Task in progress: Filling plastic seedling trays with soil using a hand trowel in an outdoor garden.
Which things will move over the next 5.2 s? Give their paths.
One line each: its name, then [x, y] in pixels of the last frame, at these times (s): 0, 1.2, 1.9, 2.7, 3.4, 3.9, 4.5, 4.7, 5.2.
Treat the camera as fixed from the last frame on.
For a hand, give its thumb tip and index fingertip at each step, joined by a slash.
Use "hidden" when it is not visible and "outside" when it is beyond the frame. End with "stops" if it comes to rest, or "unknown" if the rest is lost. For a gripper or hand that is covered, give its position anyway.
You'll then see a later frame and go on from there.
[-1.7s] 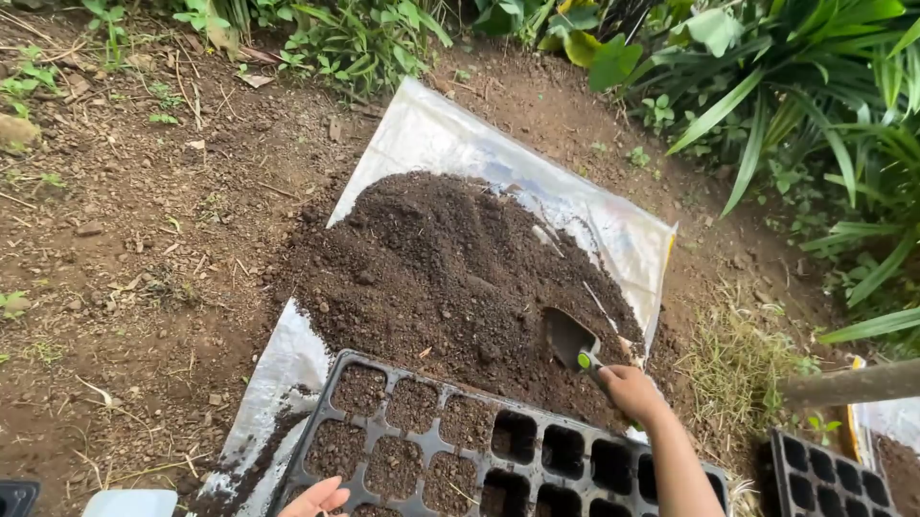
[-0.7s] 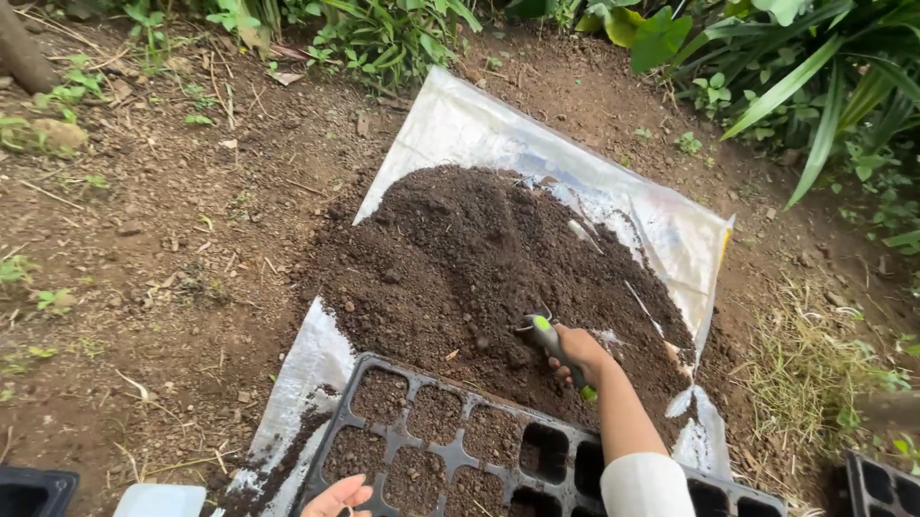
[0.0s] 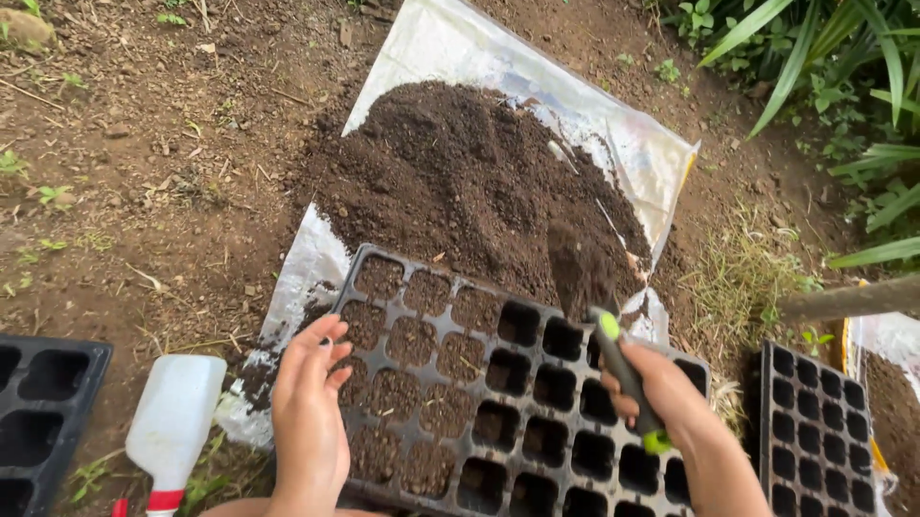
hand trowel with grey and green handle: [602, 319] [560, 458] [512, 505] [612, 316] [539, 266] [487, 233] [619, 363] [570, 427] [558, 422]
left hand: [323, 354]/[336, 321] [286, 380]/[302, 336] [286, 384]/[302, 340] [290, 363]/[305, 325] [267, 329]/[281, 307] [296, 324]/[308, 301] [312, 307]/[323, 280] [311, 316]/[323, 286] [300, 335]/[317, 301]
right hand: [623, 336]/[608, 366] [553, 510]/[549, 513] outside [621, 357]/[632, 354] [562, 267]/[562, 288] [505, 235]/[499, 253] [641, 397]/[626, 414] [586, 484]/[565, 475] [557, 467]/[546, 463]

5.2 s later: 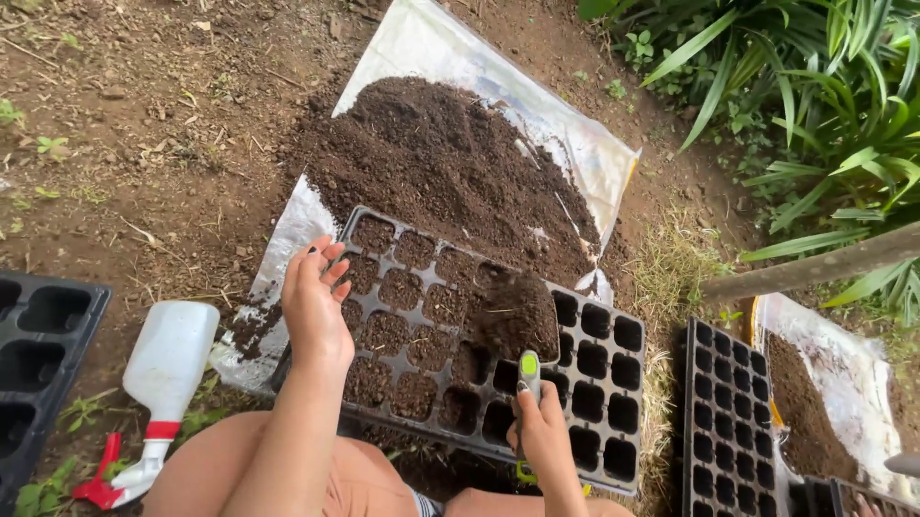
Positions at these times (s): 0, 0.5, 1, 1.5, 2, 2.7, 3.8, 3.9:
hand trowel with grey and green handle: [528, 356] [509, 403] [500, 446] [495, 430] [523, 346] [520, 432] [519, 368] [516, 388]
left hand: [314, 260]/[326, 237] [381, 271]/[384, 255] [490, 297]/[489, 293] [357, 171]/[362, 187] [88, 217]/[24, 120] [300, 326]/[270, 274] [309, 329]/[280, 282] [309, 325]/[279, 280]
right hand: [527, 392]/[518, 391] [506, 449]/[503, 443] [486, 493]/[498, 481] [479, 478]/[493, 466] [509, 387]/[527, 380] [502, 486]/[517, 481] [536, 414]/[548, 391] [532, 430]/[547, 407]

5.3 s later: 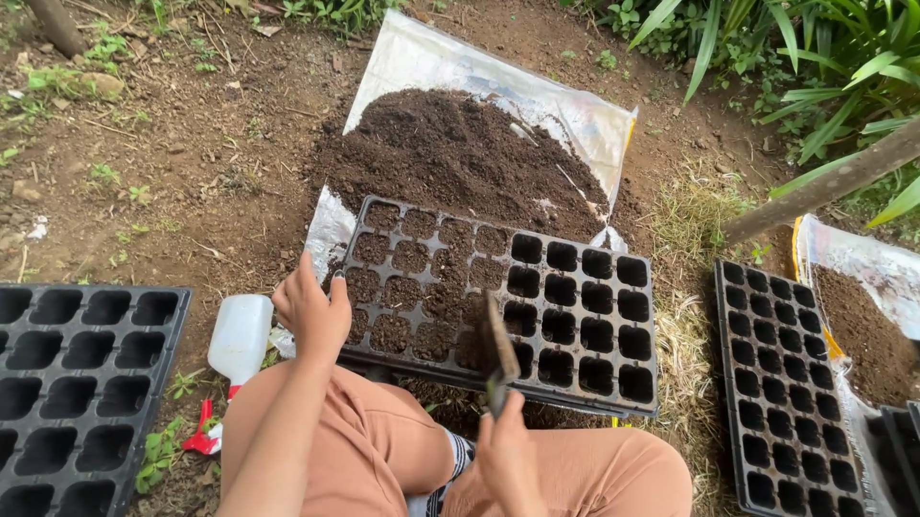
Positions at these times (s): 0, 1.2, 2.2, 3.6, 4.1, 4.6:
hand trowel with grey and green handle: [500, 371] [442, 279] [541, 285] [465, 172] [495, 165] [566, 279]
right hand: [488, 415]/[503, 399] [436, 312]/[450, 310] [531, 306]/[545, 308] [464, 176]/[466, 185] [503, 170]/[493, 178] [575, 302]/[565, 300]

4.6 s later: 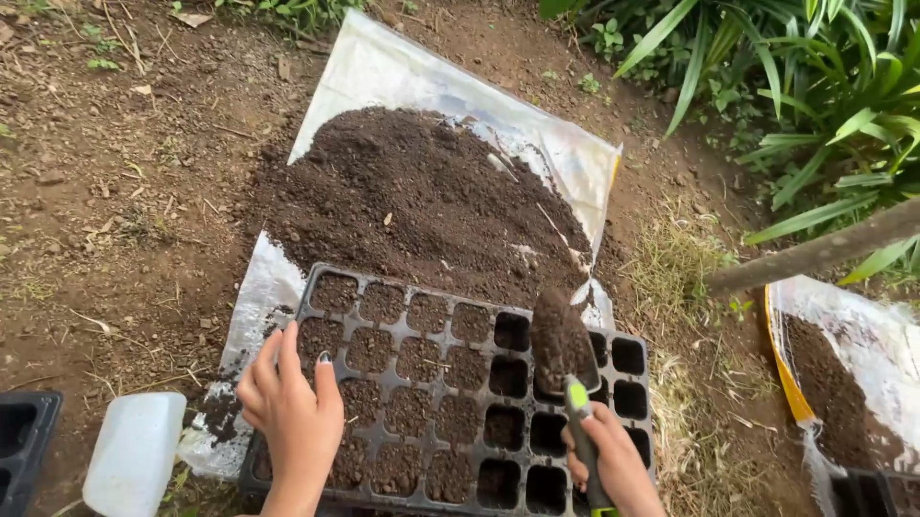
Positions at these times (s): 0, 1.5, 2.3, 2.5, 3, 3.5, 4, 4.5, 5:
hand trowel with grey and green handle: [574, 385] [531, 487] [539, 470] [540, 441] [546, 408] [492, 286] [423, 229] [481, 231] [573, 430]
left hand: [326, 366]/[295, 330] [319, 376]/[287, 340] [320, 377]/[287, 339] [320, 376]/[288, 339] [325, 375]/[292, 339] [329, 396]/[298, 359] unknown
right hand: [587, 421]/[572, 410] outside outside/[543, 507] [531, 481]/[543, 476] [539, 447]/[555, 447] [478, 282]/[471, 280] [418, 224]/[416, 236] [488, 242]/[474, 257] [587, 459]/[565, 450]

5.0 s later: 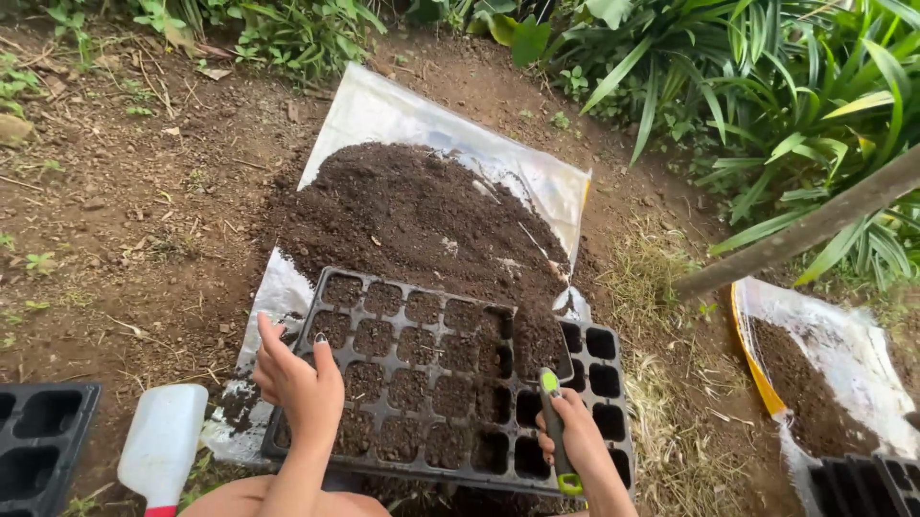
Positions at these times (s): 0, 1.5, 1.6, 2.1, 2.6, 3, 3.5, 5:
hand trowel with grey and green handle: [548, 375] [535, 450] [535, 453] [531, 459] [536, 460] [531, 455] [530, 442] [548, 355]
left hand: [322, 348]/[266, 315] [313, 368]/[260, 337] [313, 368]/[259, 338] [312, 370]/[258, 338] [312, 372]/[256, 339] [313, 371]/[260, 339] [314, 374]/[261, 341] [321, 375]/[270, 342]
right hand: [559, 395]/[542, 393] [532, 489]/[535, 477] [529, 493]/[537, 477] [523, 502]/[535, 484] [526, 499]/[538, 485] [518, 497]/[536, 482] [518, 481]/[534, 471] [541, 376]/[550, 373]

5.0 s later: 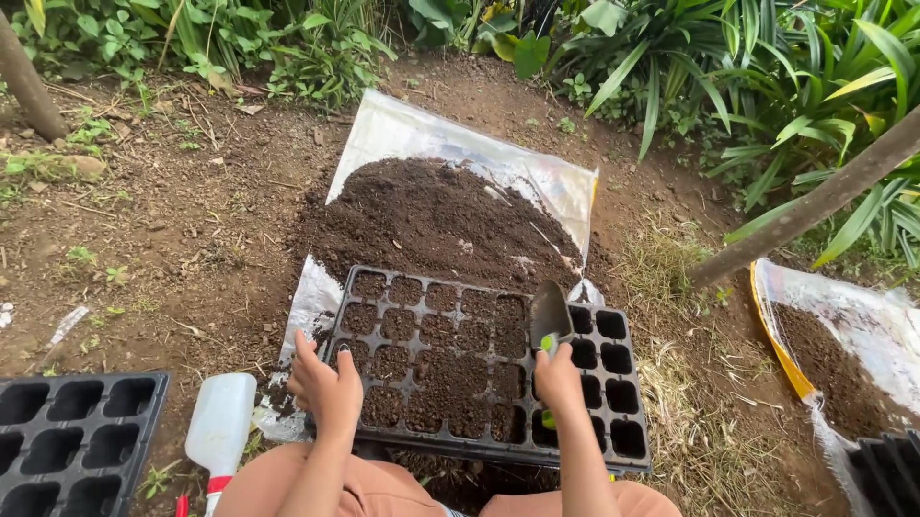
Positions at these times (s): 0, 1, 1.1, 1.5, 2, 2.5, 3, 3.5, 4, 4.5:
hand trowel with grey and green handle: [549, 336] [374, 233] [384, 230] [397, 223] [409, 223] [476, 219] [549, 347] [556, 375] [545, 423] [541, 424]
left hand: [345, 356]/[301, 328] [365, 336]/[312, 312] [366, 337]/[314, 311] [372, 341]/[315, 329] [376, 329]/[331, 311] [372, 317]/[328, 290] [359, 313]/[318, 285] [357, 320]/[315, 292] [354, 327]/[316, 298] [354, 331]/[313, 303]
right hand: [543, 355]/[552, 354] [393, 230]/[382, 243] [402, 231]/[394, 243] [406, 226]/[400, 236] [417, 223]/[409, 233] [487, 230]/[479, 231] [560, 380]/[555, 356] [557, 414]/[566, 390] [536, 470]/[554, 448] [534, 476]/[556, 444]

